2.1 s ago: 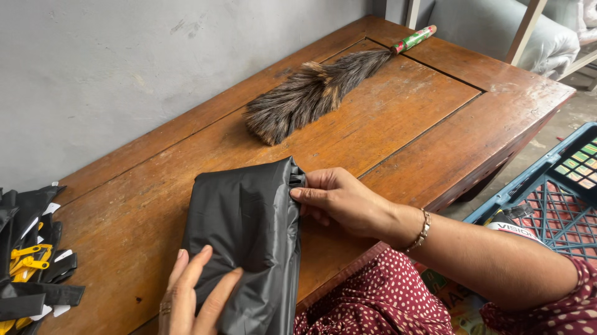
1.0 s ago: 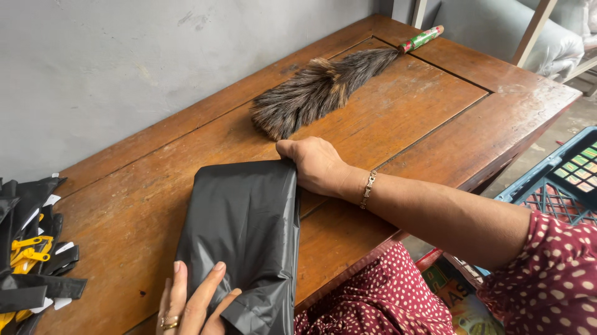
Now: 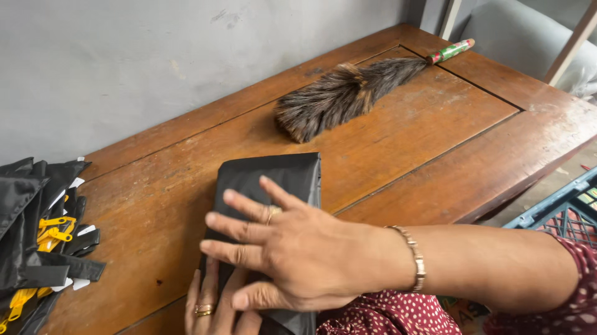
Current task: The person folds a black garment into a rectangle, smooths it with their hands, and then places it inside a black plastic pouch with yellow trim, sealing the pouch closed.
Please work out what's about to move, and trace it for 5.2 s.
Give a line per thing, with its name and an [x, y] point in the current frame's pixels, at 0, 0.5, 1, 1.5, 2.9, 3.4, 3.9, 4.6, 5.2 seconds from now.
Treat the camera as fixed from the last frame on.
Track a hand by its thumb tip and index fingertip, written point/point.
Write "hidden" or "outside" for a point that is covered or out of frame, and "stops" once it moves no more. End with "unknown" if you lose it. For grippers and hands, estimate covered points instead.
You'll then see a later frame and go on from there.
folded black garment: [267, 228] [259, 234] [260, 242] [266, 238] [281, 224] [282, 215] [295, 218] [235, 200] [239, 210]
left hand: [257, 299]/[265, 279] [285, 300]/[270, 259] [292, 306]/[268, 262] [249, 264]/[213, 255] [248, 288]/[237, 274] [237, 274]/[223, 256] unknown
right hand: [240, 301]/[205, 244] [245, 199]/[226, 171] [242, 193]/[230, 161] [241, 194]/[232, 159] [256, 208]/[246, 151] [261, 195]/[253, 138] [266, 207]/[248, 144] [247, 230]/[199, 164] [281, 275]/[202, 192]

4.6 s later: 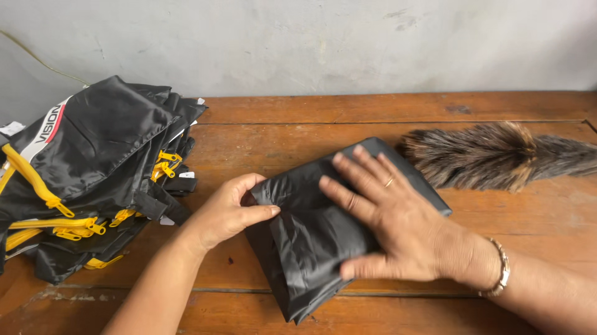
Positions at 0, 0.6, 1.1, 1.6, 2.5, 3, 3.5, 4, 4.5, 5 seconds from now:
folded black garment: [338, 223] [334, 233] [326, 235] [323, 238] [327, 224] [323, 226] [323, 230] [316, 224] [313, 236] [309, 235]
left hand: [277, 209]/[276, 195] [265, 204]/[262, 203] [283, 279]/[266, 258] [288, 294]/[262, 283] [357, 247]/[308, 177] [334, 236]/[311, 186] [346, 246]/[312, 189] [346, 243]/[308, 190] [272, 222]/[244, 201] [246, 246]/[238, 241]
right hand: [345, 269]/[326, 177] [343, 316]/[312, 203] [341, 306]/[308, 203] [321, 310]/[296, 217] [316, 301]/[309, 200] [322, 240]/[316, 175] [343, 195]/[357, 153] [321, 224]/[314, 175] [321, 222]/[319, 171] [323, 225]/[319, 172]

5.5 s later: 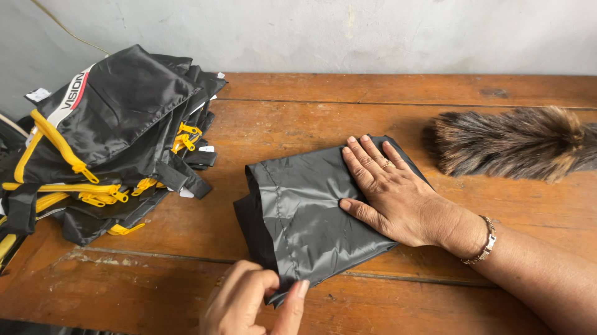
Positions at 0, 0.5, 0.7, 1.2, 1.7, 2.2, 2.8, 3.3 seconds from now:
folded black garment: [323, 214] [324, 214] [325, 215] [325, 217] [324, 221] [323, 227] stops
left hand: [299, 279]/[281, 292] [266, 265]/[261, 275] [260, 224]/[255, 243] [282, 208]/[253, 234] [310, 160]/[281, 159] [279, 190]/[267, 194] [322, 183]/[279, 189] [300, 199]/[298, 205]
right hand: [345, 205]/[342, 151] [344, 207]/[341, 152] [344, 207]/[341, 152] [343, 208]/[341, 154] [342, 212]/[337, 155] [342, 218]/[333, 159] [342, 222]/[332, 161] [342, 227]/[329, 164]

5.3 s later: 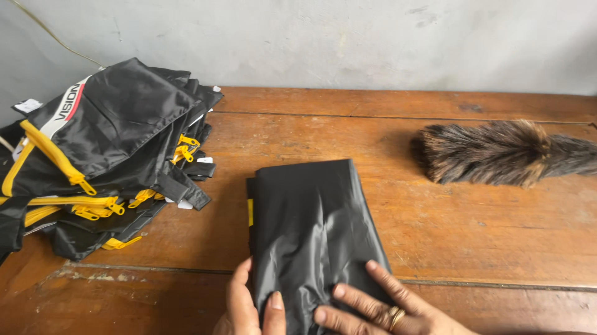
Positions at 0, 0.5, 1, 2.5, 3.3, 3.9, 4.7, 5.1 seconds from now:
folded black garment: [317, 251] [312, 246] [316, 248] [325, 246] [321, 240] [330, 243] [326, 246] [321, 250]
left hand: [277, 297]/[254, 260] [319, 312]/[272, 263] [239, 208]/[243, 223] [300, 165]/[260, 154] [351, 291]/[343, 212] [357, 329]/[358, 226] [354, 330]/[360, 234] [354, 329]/[351, 233]
right hand: outside/[318, 333] [363, 312]/[357, 306] [362, 312]/[353, 305] [345, 322]/[335, 313] [415, 323]/[377, 298] [370, 190]/[375, 204] [356, 158]/[362, 181] [354, 170]/[372, 174]

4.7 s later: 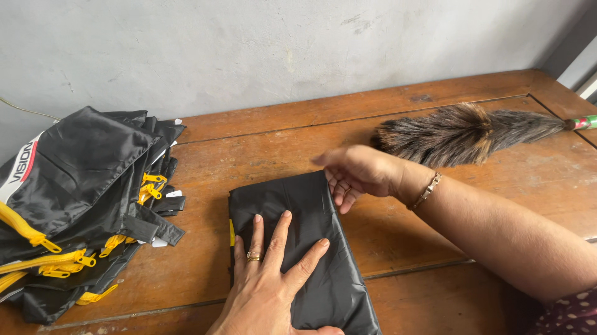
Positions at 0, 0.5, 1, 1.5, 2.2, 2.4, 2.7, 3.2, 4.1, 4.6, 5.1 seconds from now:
folded black garment: [298, 259] [295, 263] [294, 270] [287, 275] [286, 278] [288, 280] [289, 279] [300, 287] [329, 313] [351, 307] [344, 283]
left hand: outside/[326, 241] [339, 334]/[318, 241] [288, 269]/[307, 229] [302, 277]/[311, 234] [314, 308]/[311, 239] [307, 288]/[311, 238] [312, 293]/[311, 239] [302, 302]/[315, 261] [308, 331]/[370, 325] outside [317, 300]/[305, 309]
right hand: [314, 167]/[324, 188] [314, 179]/[333, 180] [377, 318]/[337, 278] outside/[338, 320] outside outside outside outside outside outside/[429, 297] [406, 289]/[384, 256]

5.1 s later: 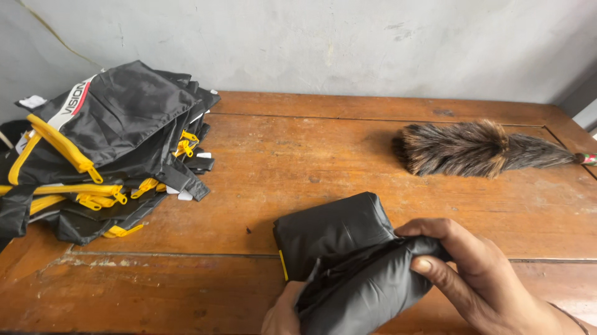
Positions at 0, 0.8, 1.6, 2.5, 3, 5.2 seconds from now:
folded black garment: [353, 265] [352, 255] [346, 255] [357, 268] [353, 226] [350, 251]
left hand: [318, 282]/[304, 291] [315, 248]/[298, 221] [307, 216]/[292, 213] [328, 247]/[307, 236] [321, 259]/[321, 195] [368, 305]/[338, 197]
right hand: [421, 265]/[403, 236] [382, 209]/[368, 206] [359, 202]/[359, 208] [375, 242]/[373, 233] [381, 242]/[373, 171] unknown

